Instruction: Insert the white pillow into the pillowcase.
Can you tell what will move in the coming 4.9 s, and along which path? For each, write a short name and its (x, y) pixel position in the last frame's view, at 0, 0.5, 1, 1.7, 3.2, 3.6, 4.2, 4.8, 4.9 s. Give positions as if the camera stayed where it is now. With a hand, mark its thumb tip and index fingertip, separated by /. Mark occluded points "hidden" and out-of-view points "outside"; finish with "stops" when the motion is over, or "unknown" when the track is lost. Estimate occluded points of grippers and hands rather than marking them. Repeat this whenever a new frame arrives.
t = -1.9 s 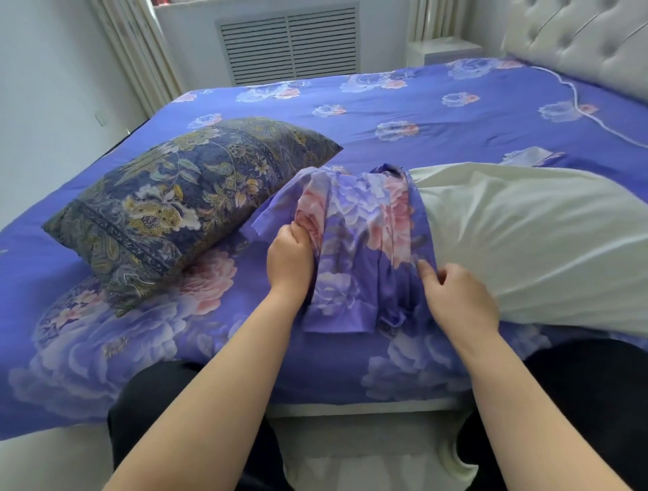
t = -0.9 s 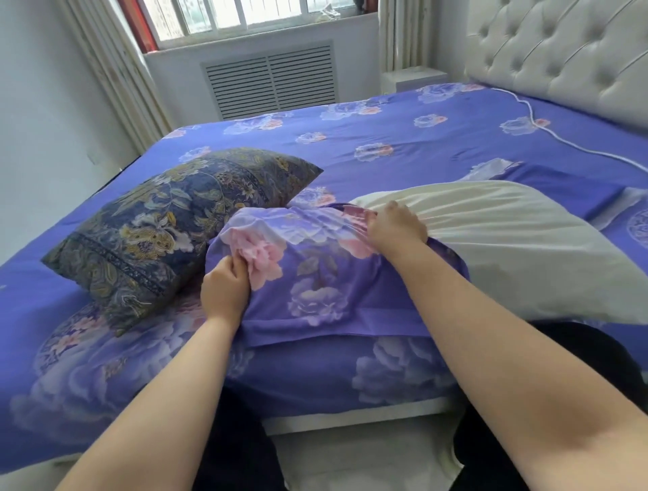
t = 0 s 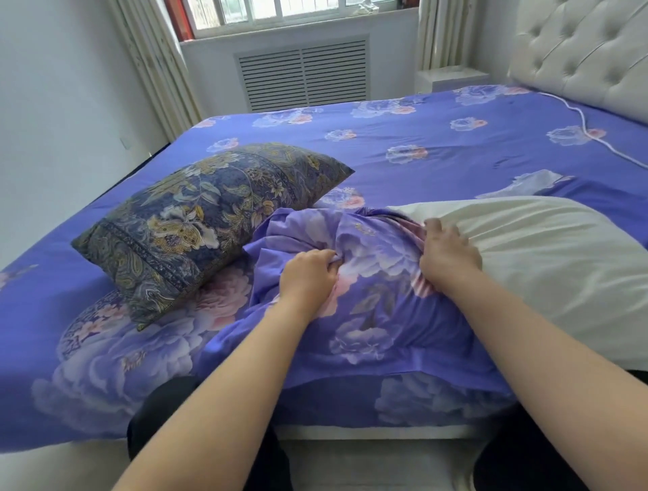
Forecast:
white pillow: (547, 268) (485, 230) (477, 224) (485, 243) (495, 242) (495, 240) (494, 240) (499, 245) (503, 244)
purple floral pillowcase: (359, 299) (350, 303) (343, 299) (337, 295) (337, 312) (339, 314) (348, 324) stops
left hand: (338, 259)/(334, 257) (330, 267)/(330, 266) (295, 235)/(302, 239) (277, 225)/(284, 229) (317, 222)/(296, 216) (300, 211)/(295, 217) (308, 226)/(303, 226) (299, 229)/(290, 240) (306, 233)/(294, 240)
right hand: (429, 249)/(432, 227) (299, 207)/(311, 203) (302, 228)/(320, 225) (351, 211)/(350, 218) (358, 210)/(361, 216) (344, 197)/(352, 209) (357, 217)/(367, 222) (344, 232)/(352, 235) (345, 222)/(355, 228)

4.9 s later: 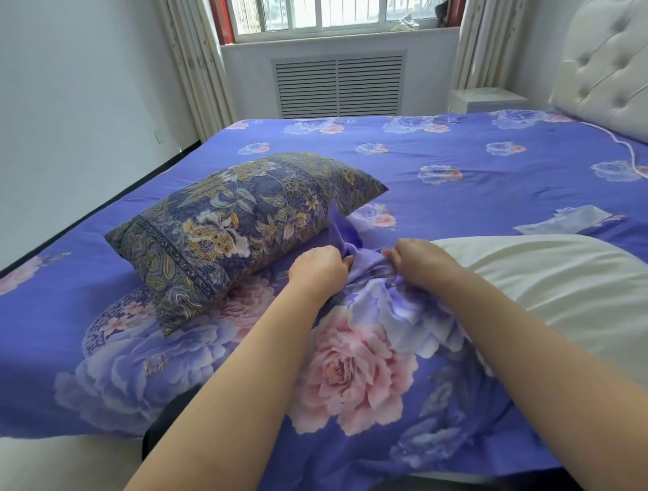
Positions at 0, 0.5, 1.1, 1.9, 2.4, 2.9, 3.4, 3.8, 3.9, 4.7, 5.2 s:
white pillow: (567, 294) (577, 275) (617, 291) outside outside outside outside outside outside outside (472, 186)
purple floral pillowcase: (385, 354) (391, 327) (403, 307) (430, 308) (446, 312) (436, 297) (492, 344) (464, 350) (457, 351) (451, 361) (400, 271)
left hand: (346, 255)/(331, 260) (306, 240)/(308, 235) (293, 222)/(299, 214) (380, 223)/(363, 197) (416, 289)/(407, 283) (392, 347)/(390, 299) (346, 213)/(338, 218) (348, 293)/(316, 278) (352, 290)/(330, 283) (358, 293)/(340, 316) (328, 291)/(312, 300)
right hand: (387, 247)/(396, 254) (402, 215)/(391, 234) (521, 190)/(526, 201) (501, 256)/(510, 269) (503, 302)/(524, 270) (491, 328)/(475, 318) (428, 211)/(436, 195) (407, 300)/(437, 290) (413, 299)/(435, 288) (467, 266)/(469, 273) (367, 260)/(379, 252)

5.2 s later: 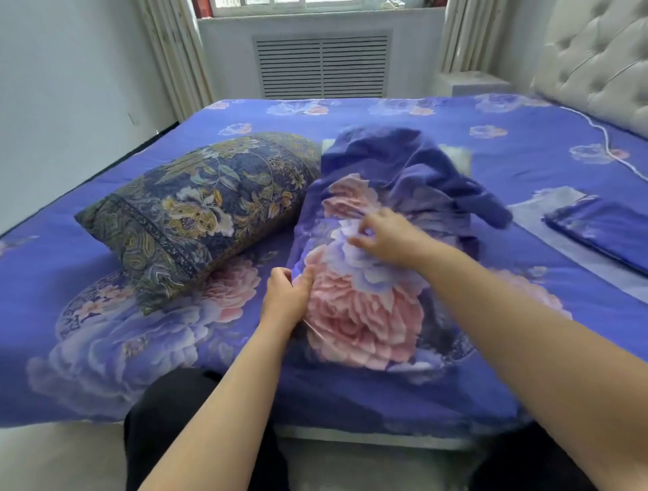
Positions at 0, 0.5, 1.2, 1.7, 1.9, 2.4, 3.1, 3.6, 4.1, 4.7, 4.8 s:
white pillow: (456, 162) (351, 151) (351, 151) (351, 151) (351, 151) (355, 158) (355, 156) (499, 222) (497, 216) (490, 220) (510, 226)
purple floral pillowcase: (385, 248) (399, 260) (410, 268) (408, 268) (408, 271) (413, 267) (410, 270) (374, 265) (359, 268) (367, 263) (370, 259)
left hand: (313, 269)/(297, 279) (337, 342)/(326, 309) (341, 293)/(344, 290) (321, 286)/(312, 290) (334, 275)/(321, 291) (335, 265)/(325, 283) (337, 286)/(310, 302) (279, 240)/(268, 237) (295, 303)/(291, 299) (336, 287)/(278, 252) (327, 267)/(280, 224)
right hand: (352, 238)/(364, 230) (410, 382)/(401, 316) (437, 321)/(443, 316) (440, 335)/(464, 337) (483, 335)/(491, 342) (474, 292)/(489, 316) (446, 304)/(463, 322) (340, 295)/(330, 312) (385, 236)/(422, 216) (425, 239)/(436, 249) (431, 230)/(444, 235)

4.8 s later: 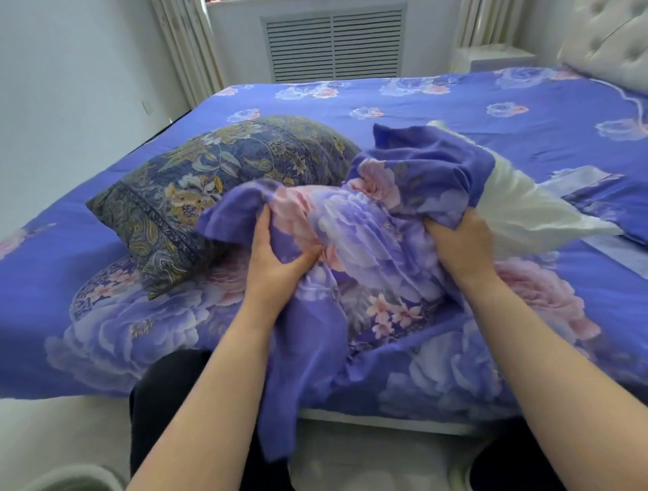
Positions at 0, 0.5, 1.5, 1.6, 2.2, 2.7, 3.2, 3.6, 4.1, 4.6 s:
white pillow: (516, 208) (586, 306) (589, 290) (590, 290) (597, 274) (596, 318) (521, 363) (518, 380) (532, 391) (526, 366)
purple floral pillowcase: (364, 243) (381, 262) (371, 266) (371, 266) (382, 259) (402, 267) (399, 278) (399, 281) (417, 283) (420, 262)
left hand: (318, 251)/(271, 208) (285, 245)/(278, 256) (277, 244)/(277, 255) (281, 245)/(277, 255) (273, 209)/(257, 219) (289, 195)/(266, 186) (383, 248)/(366, 219) (339, 190)/(336, 188) (352, 185)/(344, 168) (344, 208)/(331, 193)
right hand: (427, 212)/(443, 218) (426, 270)/(474, 267) (427, 231)/(438, 232) (439, 215)/(443, 220) (472, 184)/(483, 184) (545, 204)/(544, 201) (475, 164)/(486, 168) (439, 221)/(442, 224) (469, 182)/(475, 188) (490, 184)/(514, 165)

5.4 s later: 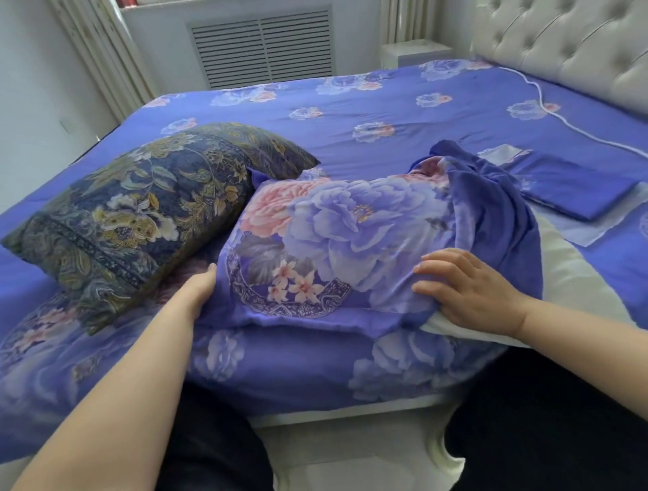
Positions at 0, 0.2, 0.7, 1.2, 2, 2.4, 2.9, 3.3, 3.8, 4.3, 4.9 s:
white pillow: (567, 278) (578, 275) (573, 279) (550, 284) (408, 283) (404, 293) (433, 311) (437, 320) (453, 318) (451, 332) (314, 337)
purple floral pillowcase: (375, 243) (373, 242) (370, 245) (369, 230) (369, 179) (366, 180) (370, 185) (356, 212) (360, 220) (364, 222) (393, 240)
left hand: (215, 262)/(213, 275) (229, 272)/(229, 288) (202, 254)/(206, 270) (273, 233)/(272, 257) (357, 250)/(339, 211) (368, 226)/(362, 243) (373, 304)/(377, 290) (367, 317)/(362, 316) (388, 321)/(376, 320) (377, 333)/(374, 329) (381, 352)/(399, 344)
right hand: (436, 286)/(416, 278) (432, 272)/(411, 276) (452, 294)/(449, 281) (464, 248)/(462, 243) (383, 241)/(372, 221) (408, 213)/(411, 186) (439, 257)/(442, 265) (454, 264)/(450, 276) (477, 252)/(463, 223) (488, 216)/(498, 234) (560, 295)/(560, 297)

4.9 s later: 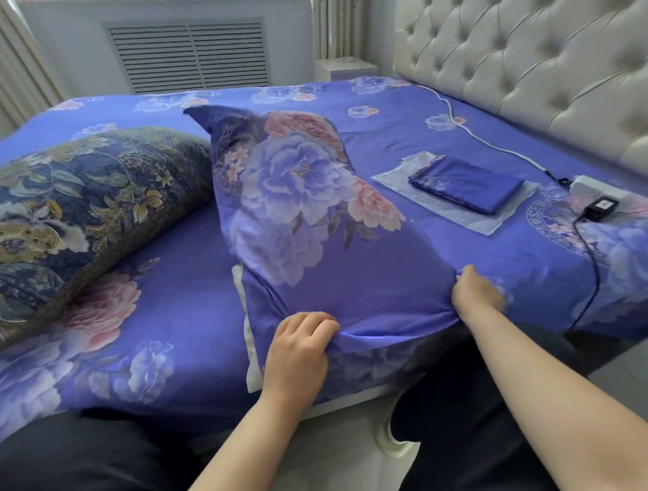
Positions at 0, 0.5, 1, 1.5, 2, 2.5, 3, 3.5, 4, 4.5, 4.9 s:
white pillow: (249, 339) (233, 303) (233, 303) hidden hidden hidden hidden hidden hidden hidden (306, 245)
purple floral pillowcase: (324, 238) (322, 240) (320, 245) (319, 255) (326, 248) (324, 245) (326, 246) (324, 241) (316, 236) (372, 186) (295, 179)
left hand: (315, 345)/(332, 335) (284, 355)/(305, 317) (234, 286)/(246, 298) (229, 377)/(202, 355) (331, 297)/(318, 261) (335, 305)/(317, 270) (337, 277)/(321, 257) (369, 316)/(340, 256) (320, 341)/(322, 277) (367, 300)/(340, 262) (181, 252)/(175, 234)
right hand: (469, 276)/(470, 278) (317, 270)/(321, 236) (316, 271)/(323, 237) (313, 268)/(323, 234) (336, 255)/(351, 226) (425, 234)/(440, 244) (443, 228)/(449, 236) (454, 237)/(452, 219) (399, 240)/(408, 251) (365, 142)/(370, 154) (228, 270)/(224, 236)

